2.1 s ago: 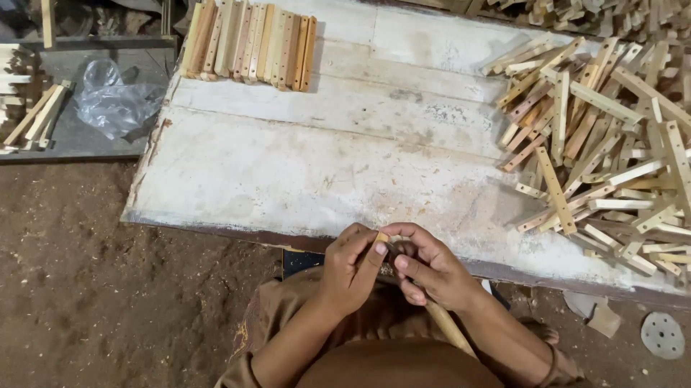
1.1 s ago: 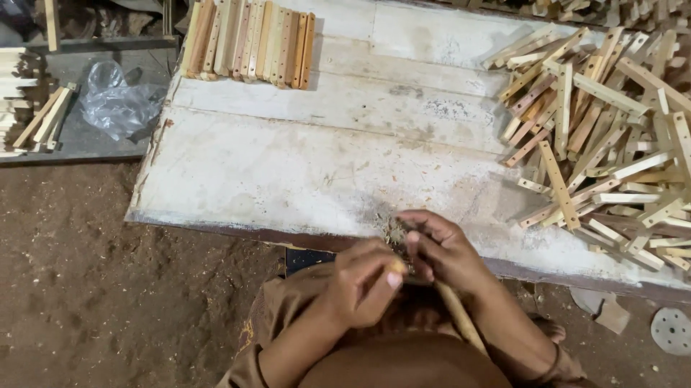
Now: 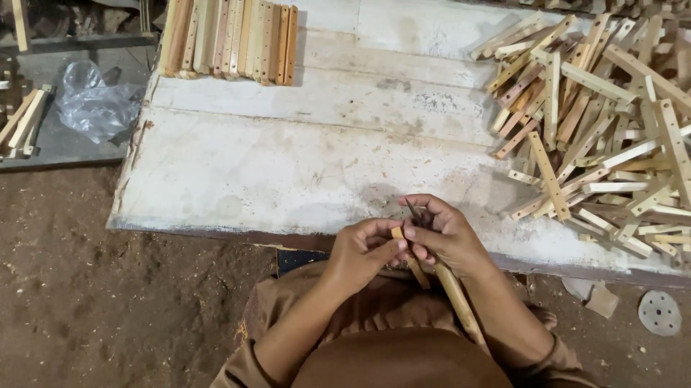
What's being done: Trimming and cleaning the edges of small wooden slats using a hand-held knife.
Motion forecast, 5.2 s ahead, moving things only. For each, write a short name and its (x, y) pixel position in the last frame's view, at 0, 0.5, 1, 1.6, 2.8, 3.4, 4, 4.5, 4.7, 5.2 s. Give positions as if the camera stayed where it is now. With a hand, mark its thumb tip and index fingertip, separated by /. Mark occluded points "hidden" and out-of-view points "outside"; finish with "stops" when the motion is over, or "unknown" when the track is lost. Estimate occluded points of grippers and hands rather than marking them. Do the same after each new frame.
knife with long wooden handle: (448, 282) (448, 296) (450, 291) (444, 310) (429, 285) (460, 293) (542, 323) (542, 323) (573, 322) (543, 333)
orange wooden slat with holes: (410, 259) (379, 248) (347, 214) (387, 230) (346, 242) (394, 234) (477, 233) (442, 246) (470, 239) (480, 241)
left hand: (405, 244)/(400, 226) (385, 240)/(386, 219) (359, 225)/(344, 199) (381, 239)/(381, 217) (354, 242)/(355, 221) (407, 233)/(402, 225) (481, 236)/(474, 236) (448, 254)/(443, 257) (484, 220)/(470, 232) (482, 247)/(475, 247)
right hand: (408, 233)/(403, 205) (417, 241)/(404, 219) (421, 233)/(408, 213) (404, 253)/(388, 224) (395, 232)/(379, 201) (427, 233)/(409, 209) (514, 259)/(491, 225) (518, 255)/(508, 232) (554, 258)/(542, 231) (510, 265)/(491, 238)

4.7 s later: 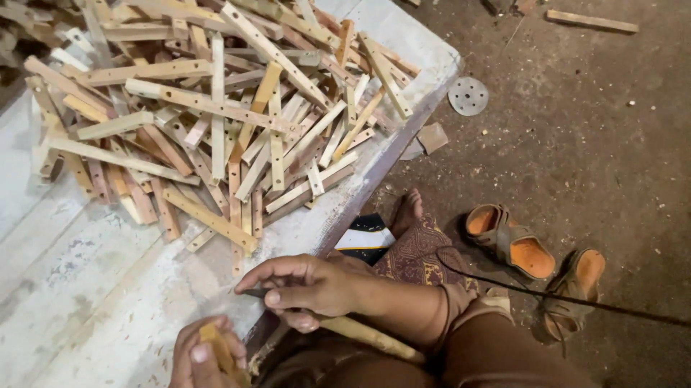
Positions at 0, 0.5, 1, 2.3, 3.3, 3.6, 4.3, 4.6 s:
knife with long wooden handle: (340, 325) outside outside outside outside outside (308, 374) (291, 375)
orange wooden slat with holes: (219, 350) (201, 377) outside outside outside outside outside outside
left hand: (196, 342)/(229, 323) (215, 372)/(220, 366) outside outside outside outside outside/(236, 367) (210, 385)/(200, 352)
right hand: (272, 302)/(241, 292) (236, 377)/(209, 362) outside (218, 376)/(190, 372) (232, 382)/(200, 364) (230, 386)/(201, 372) (241, 342)/(214, 328) (204, 369)/(176, 334)

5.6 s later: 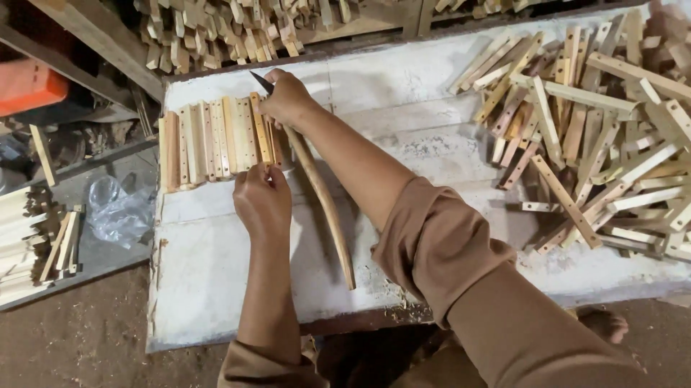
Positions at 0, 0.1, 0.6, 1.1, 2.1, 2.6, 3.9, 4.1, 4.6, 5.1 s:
knife with long wooden handle: (310, 172) (308, 170) (376, 203) (627, 347) (545, 359) outside outside outside (537, 384) outside
pale cream wooden slat with holes: (540, 207) (540, 207) (540, 207) (526, 228) (465, 293) (430, 303) (433, 299) (437, 302) (426, 301) (425, 302)
tan wooden slat with holes: (566, 200) (566, 200) (566, 200) (548, 178) (473, 209) stops
left hand: (267, 171)/(272, 171) (269, 168)/(271, 174) (285, 164)/(275, 167) (528, 212)/(528, 209) (470, 333)/(460, 290) (438, 318)/(441, 302) (437, 316)/(432, 296) (440, 317)/(433, 299) (427, 316)/(432, 296) (427, 311)/(423, 312)
right hand: (260, 111)/(263, 84) (255, 115)/(260, 85) (290, 131)/(290, 103) (597, 248)/(569, 208) (479, 279)/(466, 250) (472, 327)/(446, 286) (459, 321)/(440, 294) (460, 321)/(442, 299) (484, 313)/(458, 276) (450, 328)/(426, 303)

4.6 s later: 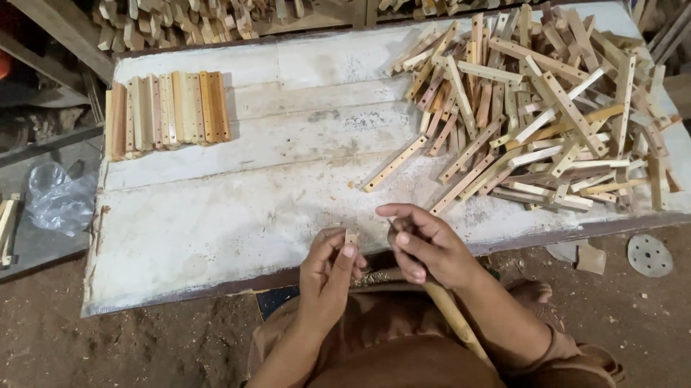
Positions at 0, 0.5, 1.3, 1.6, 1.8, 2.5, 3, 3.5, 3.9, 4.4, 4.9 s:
knife with long wooden handle: (438, 296) (420, 306) (420, 302) (440, 289) (436, 299) (425, 306) (430, 306) (425, 306) (424, 306) (432, 298) (443, 287)
pale cream wooden slat with holes: (351, 238) (351, 239) (354, 238) (362, 245) (363, 235) (360, 237) (367, 238) (361, 239) (360, 243) (335, 257) (366, 280)
left hand: (350, 248)/(357, 235) (352, 247)/(350, 251) (359, 244)/(358, 252) (355, 251)/(372, 251) (354, 243)/(371, 241) (356, 241)/(367, 255) (364, 242)/(372, 250) (349, 244)/(361, 259) (348, 244)/(365, 265) (281, 232)/(314, 254) (366, 280)/(385, 259)
right hand: (397, 241)/(377, 213) (369, 256)/(351, 239) (376, 254)/(359, 240) (404, 234)/(386, 214) (390, 248)/(370, 225) (376, 256)/(359, 236) (386, 255)/(367, 233) (381, 260)/(362, 240) (380, 257)/(364, 243) (384, 243)/(372, 229) (385, 237)/(381, 217)

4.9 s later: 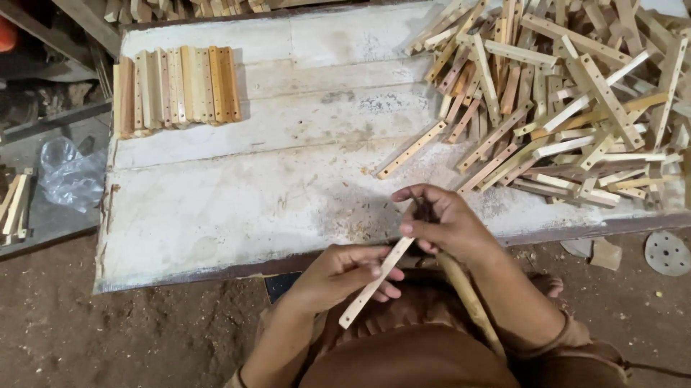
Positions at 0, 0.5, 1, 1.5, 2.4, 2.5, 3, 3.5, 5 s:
knife with long wooden handle: (458, 280) (438, 303) (439, 299) (436, 303) (431, 299) (437, 292) (435, 300) (435, 298) (461, 283)
pale cream wooden slat with holes: (381, 272) (367, 225) (369, 229) (367, 232) (365, 233) (368, 254) (367, 230) (367, 239) (360, 274)
left hand: (380, 270)/(399, 249) (368, 239)/(366, 214) (374, 242)/(364, 218) (368, 237)/(366, 238) (368, 237)/(364, 240) (371, 250)/(372, 252) (362, 233)/(372, 241) (363, 236)/(374, 246) (348, 237)/(377, 253)
right hand: (400, 227)/(395, 206) (384, 245)/(370, 221) (386, 241)/(372, 226) (385, 250)/(366, 225) (385, 246)/(366, 231) (394, 229)/(374, 215) (390, 246)/(372, 225) (391, 240)/(373, 229) (428, 208)/(416, 176)

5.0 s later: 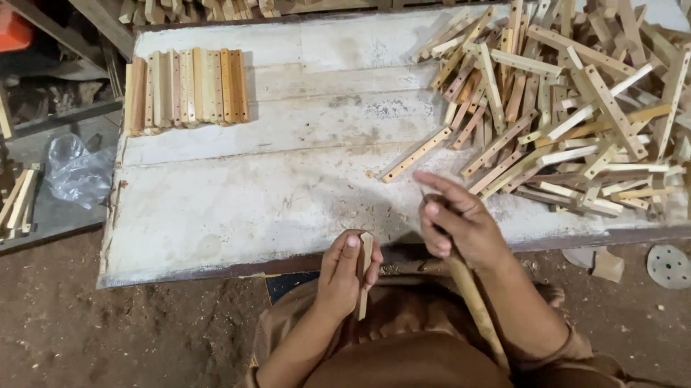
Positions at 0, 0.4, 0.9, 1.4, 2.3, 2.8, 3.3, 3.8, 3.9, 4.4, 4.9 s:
knife with long wooden handle: (464, 282) (451, 279) (353, 153) (284, 108) (493, 194) (452, 262) (416, 295) (417, 293) (418, 292) (425, 289) (431, 281)
pale cream wooden slat with holes: (364, 272) (360, 286) (278, 144) (234, 79) (223, 84) stops
tan wooden slat with holes: (417, 154) (417, 154) (417, 154) (417, 154) (433, 128) (384, 228) (321, 241) (330, 232) (331, 232) (330, 239) (342, 254)
left hand: (352, 234)/(381, 251) (362, 294)/(365, 300) (288, 177)/(272, 160) (249, 115)/(238, 114) (424, 145)/(424, 141) (370, 202)/(368, 177) (342, 232)/(340, 210) (343, 233)/(338, 210) (346, 233)/(338, 211) (353, 236)/(342, 217) (362, 247)/(353, 227)
right hand: (432, 207)/(421, 176) (413, 230)/(391, 216) (285, 93)/(290, 83) (231, 53)/(249, 47) (488, 51)/(432, 103) (416, 195)/(397, 181) (356, 237)/(340, 212) (358, 236)/(343, 213) (360, 236)/(343, 214) (374, 233)/(355, 207) (381, 219)/(365, 202)

